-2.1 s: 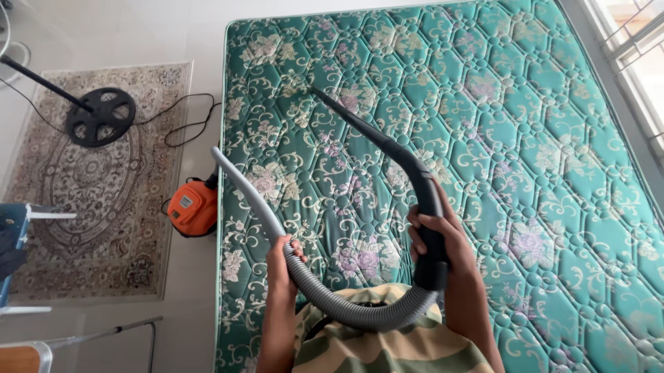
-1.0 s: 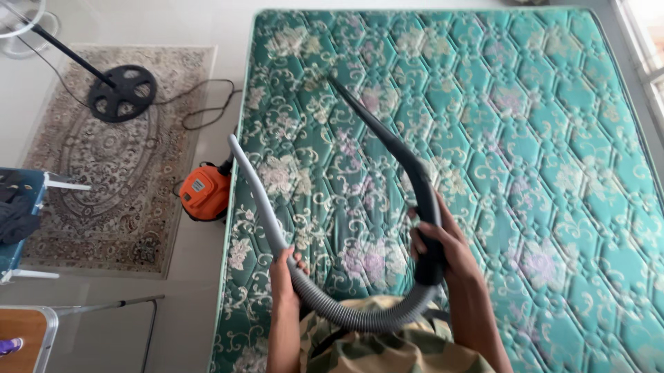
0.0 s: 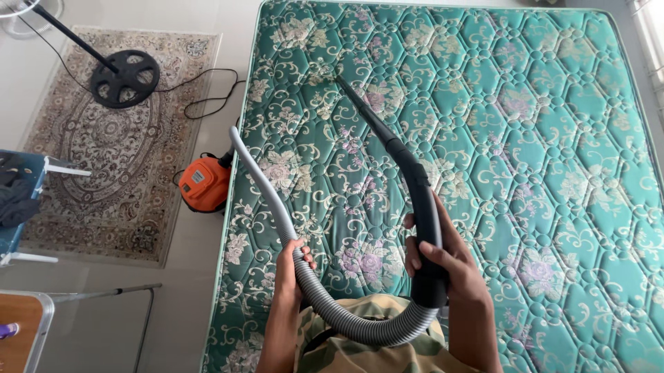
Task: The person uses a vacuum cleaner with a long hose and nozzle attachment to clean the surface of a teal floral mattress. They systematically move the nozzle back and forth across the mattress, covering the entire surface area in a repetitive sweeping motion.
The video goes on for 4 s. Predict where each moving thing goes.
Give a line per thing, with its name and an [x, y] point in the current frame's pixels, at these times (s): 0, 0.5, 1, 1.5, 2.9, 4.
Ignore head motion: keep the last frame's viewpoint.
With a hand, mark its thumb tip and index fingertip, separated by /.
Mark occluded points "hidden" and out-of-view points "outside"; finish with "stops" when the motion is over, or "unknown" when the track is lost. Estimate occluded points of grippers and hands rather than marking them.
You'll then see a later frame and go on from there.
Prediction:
black vacuum wand with crevice nozzle: [403, 157] [390, 160] [378, 151] [375, 153] [321, 148] [270, 136]
gray ribbed vacuum hose: [303, 271] [302, 276] [302, 275] [299, 277] [257, 283] [206, 271]
left hand: [299, 239]/[302, 241] [296, 242]/[296, 244] [295, 246]/[296, 247] [292, 247]/[292, 248] [252, 254]/[256, 253] [202, 235]/[205, 237]
right hand: [425, 246]/[425, 189] [409, 246]/[409, 187] [401, 220]/[396, 172] [394, 214]/[390, 172] [339, 231]/[348, 176] [269, 200]/[295, 146]

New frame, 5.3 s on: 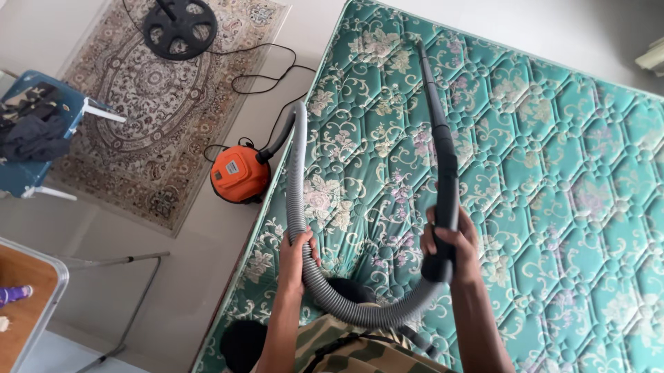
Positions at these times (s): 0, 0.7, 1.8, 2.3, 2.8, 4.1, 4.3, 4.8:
black vacuum wand with crevice nozzle: [445, 151] [473, 189] [474, 178] [433, 201] [410, 254] [387, 223] [379, 216] [382, 191]
gray ribbed vacuum hose: [308, 267] [290, 232] [287, 219] [268, 183] [257, 171] [270, 163] [273, 173] [273, 166]
left hand: [309, 233]/[308, 228] [299, 204]/[300, 204] [304, 200]/[307, 195] [284, 173]/[292, 170] [274, 162]/[284, 164] [289, 157]/[298, 159] [291, 166]/[299, 169] [288, 162]/[296, 164]
right hand: [441, 233]/[439, 191] [461, 284]/[468, 268] [426, 251]/[477, 232] [367, 247]/[424, 245] [340, 295]/[394, 307] [320, 252]/[380, 255] [307, 259]/[375, 253] [314, 236]/[377, 229]

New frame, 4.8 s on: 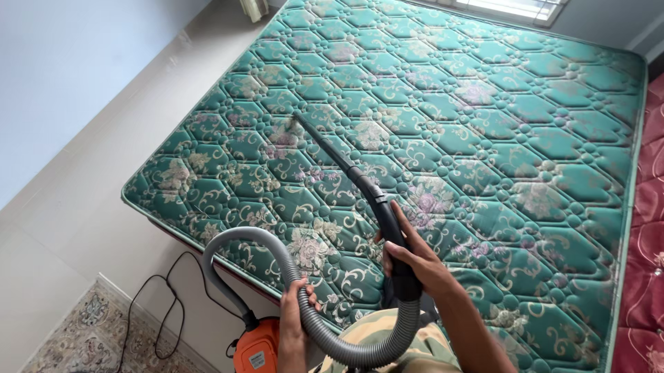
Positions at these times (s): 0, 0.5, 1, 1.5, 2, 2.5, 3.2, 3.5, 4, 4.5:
black vacuum wand with crevice nozzle: [367, 189] [376, 203] [382, 194] [381, 186] [376, 192] [368, 203] [393, 190] [411, 194] [442, 226] [485, 242]
gray ribbed vacuum hose: [302, 298] [301, 302] [300, 300] [304, 301] [302, 303] [303, 304] [300, 309] [308, 305] [323, 297] [354, 301]
left hand: [304, 281]/[306, 276] [298, 280]/[303, 276] [299, 273]/[304, 269] [302, 273]/[304, 271] [299, 280]/[305, 277] [301, 280]/[302, 281] [297, 292]/[302, 286] [307, 281]/[311, 277] [328, 275]/[329, 274] [360, 279]/[362, 282]
right hand: [390, 250]/[394, 204] [404, 266]/[398, 214] [410, 271]/[408, 211] [402, 254]/[407, 202] [405, 262]/[400, 212] [390, 269]/[387, 210] [424, 263]/[414, 217] [429, 256]/[426, 223] [463, 305]/[472, 261] [491, 328]/[517, 293]

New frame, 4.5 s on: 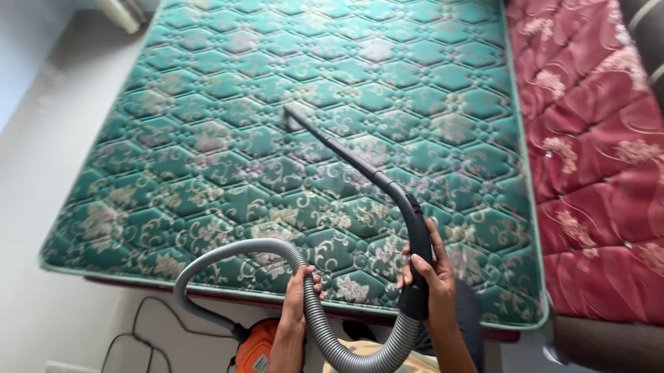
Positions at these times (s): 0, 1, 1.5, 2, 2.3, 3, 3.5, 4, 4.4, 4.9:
black vacuum wand with crevice nozzle: [391, 190] [428, 191] [418, 166] [375, 151] [361, 143] [331, 145] [328, 141] [357, 132] [349, 129] [345, 131]
gray ribbed vacuum hose: [309, 290] [337, 290] [325, 296] [275, 273] [263, 257] [245, 255] [265, 257] [277, 258] [274, 257] [271, 251]
left hand: [308, 267]/[311, 270] [338, 267]/[334, 271] [323, 273]/[322, 272] [275, 251]/[277, 250] [262, 238]/[265, 236] [247, 234]/[250, 238] [264, 237]/[265, 243] [275, 237]/[275, 243] [272, 235]/[273, 240] [268, 229]/[273, 232]
right hand: [417, 260]/[430, 223] [451, 276]/[455, 217] [437, 246]/[443, 193] [386, 227]/[400, 183] [370, 213]/[379, 181] [346, 219]/[355, 176] [343, 210]/[349, 172] [377, 205]/[379, 170] [374, 212]/[372, 166] [365, 208]/[363, 165]

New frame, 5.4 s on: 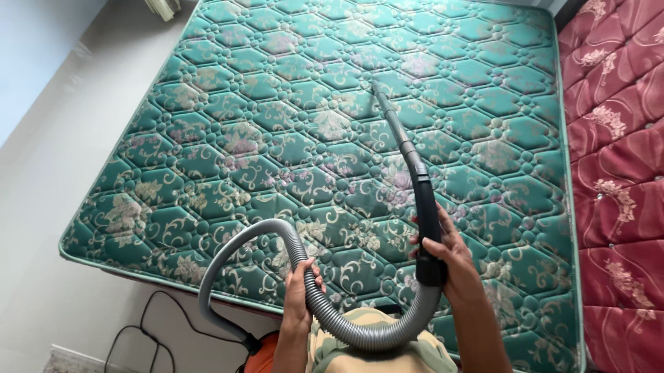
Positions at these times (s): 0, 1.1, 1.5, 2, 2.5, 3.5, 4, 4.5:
black vacuum wand with crevice nozzle: [416, 168] [413, 170] [402, 177] [409, 169] [408, 158] [423, 178] [421, 159] [431, 168]
gray ribbed vacuum hose: [309, 282] [311, 290] [315, 288] [301, 271] [319, 283] [310, 283] [311, 277] [307, 284]
left hand: [309, 260]/[308, 263] [310, 270]/[311, 273] [315, 270]/[318, 274] [301, 247]/[304, 250] [318, 262]/[319, 267] [308, 260]/[310, 263] [310, 257]/[312, 261] [306, 262]/[307, 267]
right hand: [425, 245]/[426, 204] [429, 251]/[419, 214] [425, 263]/[423, 201] [441, 292]/[430, 207] [440, 260]/[425, 209] [448, 295]/[445, 232] [438, 265]/[436, 225] [442, 268]/[434, 239]

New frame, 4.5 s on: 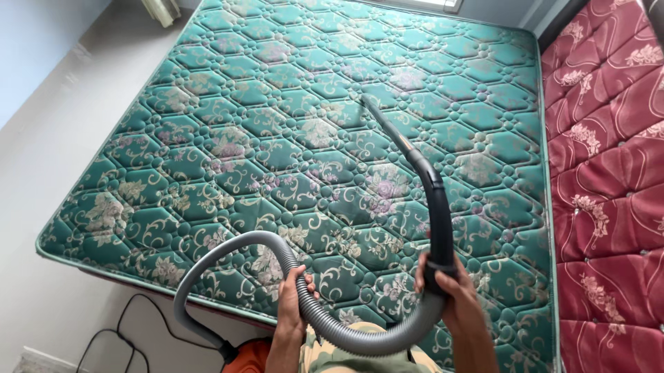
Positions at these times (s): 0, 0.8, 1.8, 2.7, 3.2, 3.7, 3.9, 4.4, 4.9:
black vacuum wand with crevice nozzle: [426, 174] [428, 178] [415, 176] [405, 182] [415, 191] [393, 189] [399, 185] [403, 180] [409, 158]
gray ribbed vacuum hose: [301, 288] [302, 291] [309, 276] [308, 289] [306, 291] [312, 291] [306, 288] [299, 283] [304, 279]
left hand: [301, 266]/[301, 271] [300, 268]/[299, 272] [308, 255]/[309, 258] [309, 269]/[307, 273] [304, 270]/[307, 275] [309, 270]/[310, 275] [305, 268]/[304, 274] [298, 260]/[301, 264] [301, 260]/[301, 265]
right hand: [436, 273]/[428, 244] [429, 265]/[457, 214] [427, 251]/[430, 209] [416, 251]/[420, 203] [438, 280]/[414, 232] [419, 279]/[409, 221] [425, 274]/[413, 223] [428, 261]/[417, 210] [418, 239]/[419, 206]

